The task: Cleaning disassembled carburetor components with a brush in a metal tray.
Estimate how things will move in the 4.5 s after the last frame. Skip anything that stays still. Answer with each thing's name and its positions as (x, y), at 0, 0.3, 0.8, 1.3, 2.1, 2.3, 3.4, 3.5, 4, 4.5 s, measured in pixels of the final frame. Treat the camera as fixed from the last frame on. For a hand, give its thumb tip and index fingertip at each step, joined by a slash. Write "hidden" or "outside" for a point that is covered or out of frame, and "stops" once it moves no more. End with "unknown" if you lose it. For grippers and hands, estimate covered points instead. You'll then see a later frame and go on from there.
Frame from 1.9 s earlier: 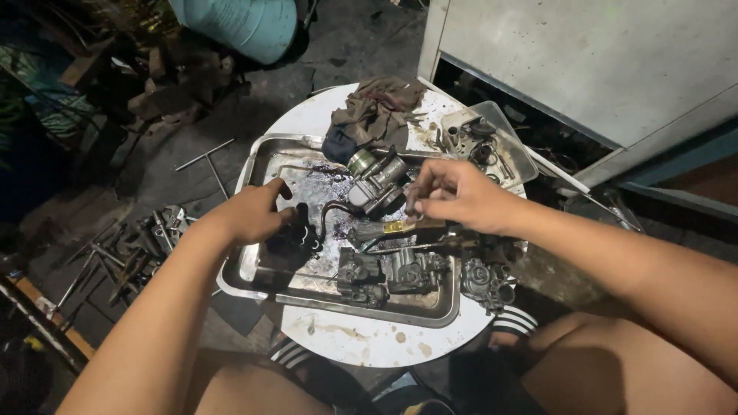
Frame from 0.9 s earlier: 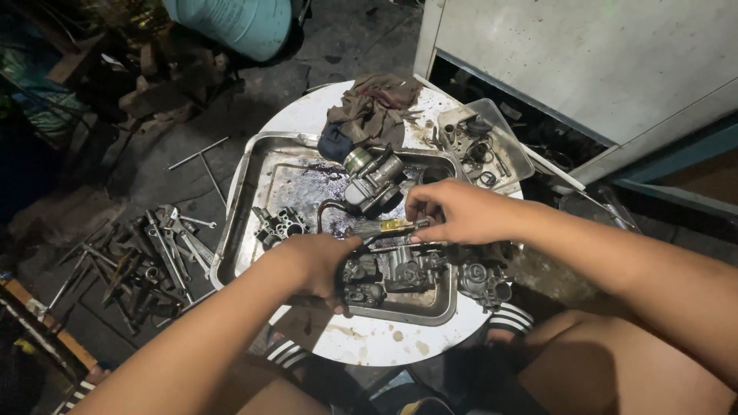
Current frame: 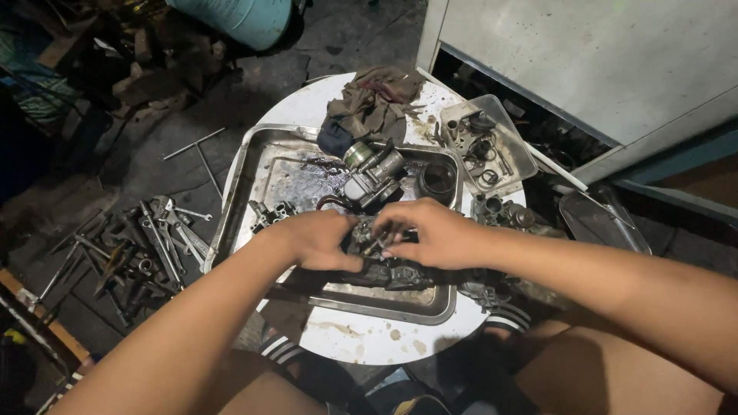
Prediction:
gray metal carburetor body: (366, 250) (366, 250) (366, 249) (371, 249) (367, 250) (366, 253) (358, 270) (359, 268) (355, 260) (358, 244)
left hand: (371, 267)/(352, 235) (369, 263)/(352, 230) (373, 265)/(353, 231) (375, 267)/(355, 230) (373, 262)/(351, 230) (375, 264)/(352, 232) (372, 264)/(367, 236) (363, 262)/(354, 234) stops
right hand: (387, 254)/(376, 238) (388, 249)/(372, 239) (387, 251)/(376, 249) (389, 256)/(372, 222) (391, 237)/(378, 246) (389, 241)/(376, 251) (321, 223)/(320, 196) (321, 213)/(318, 187) (322, 193)/(319, 181) (380, 231)/(373, 223)

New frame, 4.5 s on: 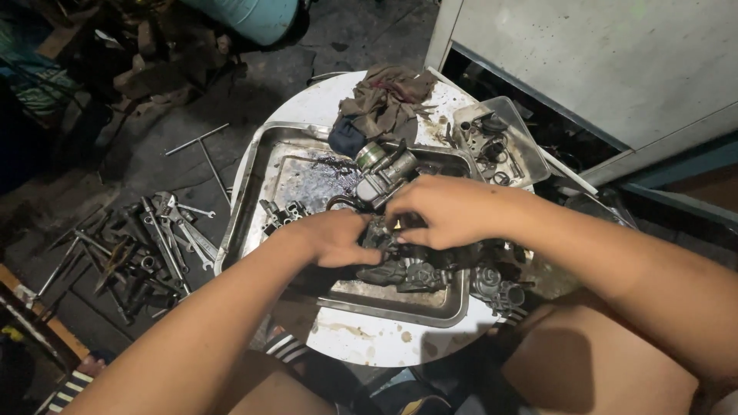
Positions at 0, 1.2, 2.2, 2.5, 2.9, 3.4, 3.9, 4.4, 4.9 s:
gray metal carburetor body: (378, 249) (378, 255) (388, 259) (383, 273) (382, 286) stops
left hand: (394, 261)/(367, 236) (394, 266)/(363, 241) (389, 280)/(366, 220) (372, 300)/(367, 230) (348, 227)/(379, 187) (377, 232)/(379, 193) (386, 194)/(388, 176) (397, 171)/(408, 162) (374, 309)/(370, 285)
right hand: (402, 236)/(393, 228) (397, 253)/(396, 254) (408, 236)/(391, 223) (403, 236)/(384, 223) (406, 217)/(392, 201) (400, 231)/(391, 222) (416, 210)/(395, 188) (419, 210)/(412, 197) (462, 210)/(472, 204)

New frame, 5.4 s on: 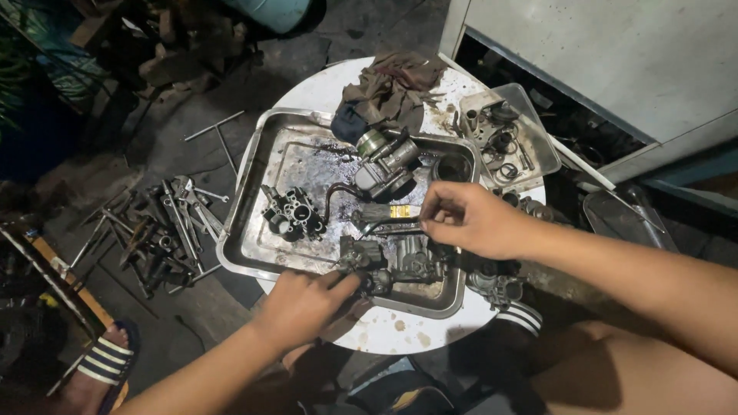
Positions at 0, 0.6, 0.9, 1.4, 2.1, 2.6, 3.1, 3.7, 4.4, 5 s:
gray metal carburetor body: (364, 266) (379, 254) (382, 241) (390, 238) (378, 238) stops
left hand: (320, 301)/(352, 276) (369, 259)/(378, 248) (380, 233)/(388, 225) (385, 221)/(399, 209) (377, 221)/(391, 206) (379, 235)/(379, 220) (378, 228)/(377, 219) (376, 222)/(378, 218) (377, 218)/(374, 214) (372, 224)/(373, 219)
right hand: (423, 231)/(428, 228) (416, 235)/(406, 230) (407, 218)/(399, 209) (413, 222)/(409, 214) (401, 218)/(395, 210) (392, 211)/(386, 205) (397, 212)/(389, 202) (405, 192)/(397, 183) (388, 214)/(388, 212) (393, 214)/(388, 210)

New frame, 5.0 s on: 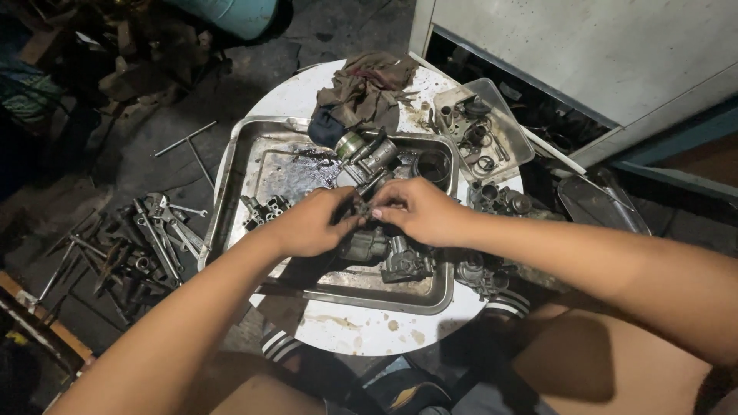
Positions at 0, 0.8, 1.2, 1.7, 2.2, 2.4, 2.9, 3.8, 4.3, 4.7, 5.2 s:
gray metal carburetor body: (364, 236) (357, 263) (354, 265) (354, 262) (358, 262) (355, 262) (357, 261) (356, 254) (366, 256) (371, 245) (375, 240)
left hand: (358, 226)/(358, 221) (353, 296)/(339, 291) (351, 294)/(339, 286) (353, 281)/(344, 272) (354, 276)/(345, 271) (352, 278)/(347, 271) (347, 273)/(345, 266) (344, 269)/(350, 261) (360, 251)/(356, 241) (363, 231)/(359, 227) (363, 233)/(362, 222)
right hand: (378, 215)/(373, 211) (387, 267)/(375, 265) (383, 270)/(372, 264) (397, 200)/(384, 188) (389, 279)/(364, 261) (384, 279)/(358, 264) (386, 273)/(359, 259) (385, 247)/(374, 243) (396, 231)/(391, 228) (394, 207)/(389, 203) (385, 207)/(378, 196)

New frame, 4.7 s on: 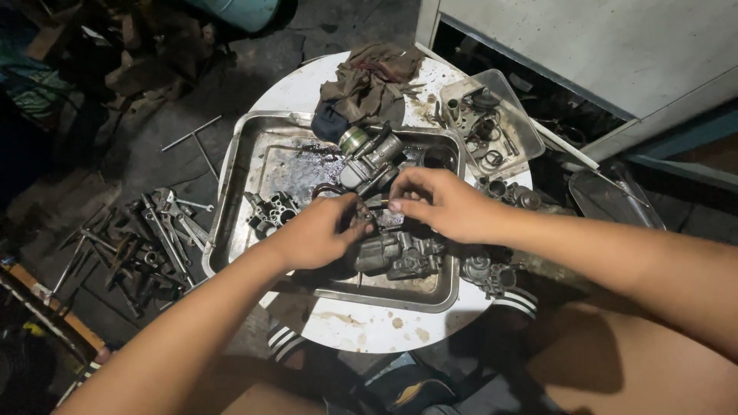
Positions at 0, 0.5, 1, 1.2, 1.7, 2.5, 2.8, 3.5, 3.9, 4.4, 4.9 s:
right hand: (396, 204)/(391, 200) (387, 203)/(380, 192) (374, 210)/(368, 207) (373, 209)/(367, 207) (373, 211)/(368, 202) (373, 208)/(369, 203) (376, 212)/(369, 207) (377, 219)/(371, 209) (375, 221)/(369, 210) (449, 222)/(437, 214) (461, 231)/(447, 222)

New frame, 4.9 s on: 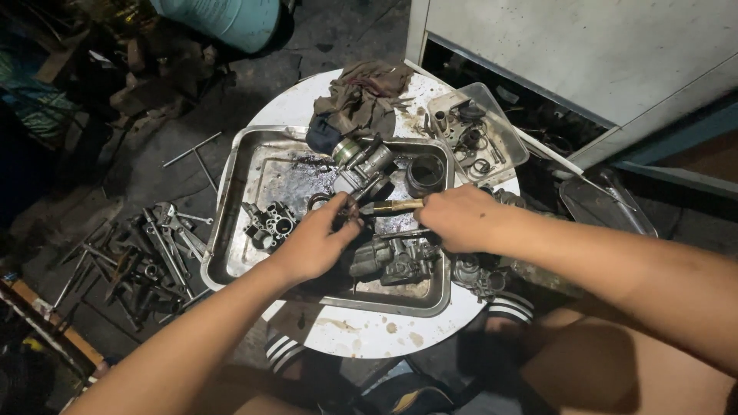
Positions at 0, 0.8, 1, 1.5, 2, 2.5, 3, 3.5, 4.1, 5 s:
screwdriver with black and yellow handle: (415, 233) (420, 108) (409, 105) (406, 104) (402, 144) (405, 141) (401, 144) stops
left hand: (359, 227)/(360, 220) (362, 234)/(355, 218) (360, 234)/(356, 219) (357, 245)/(347, 230) (359, 248)/(361, 222) (365, 244)/(360, 225) (365, 241)/(364, 221) (366, 241)/(365, 223) (367, 240)/(364, 223) (370, 238)/(366, 232)
right hand: (451, 234)/(438, 226) (428, 116)/(445, 78) (412, 103)/(410, 68) (413, 96)/(413, 68) (407, 148)/(412, 117) (408, 145)/(415, 114) (404, 149)/(412, 113) (406, 149)/(411, 112) (403, 149)/(409, 114) (405, 149)/(399, 104)

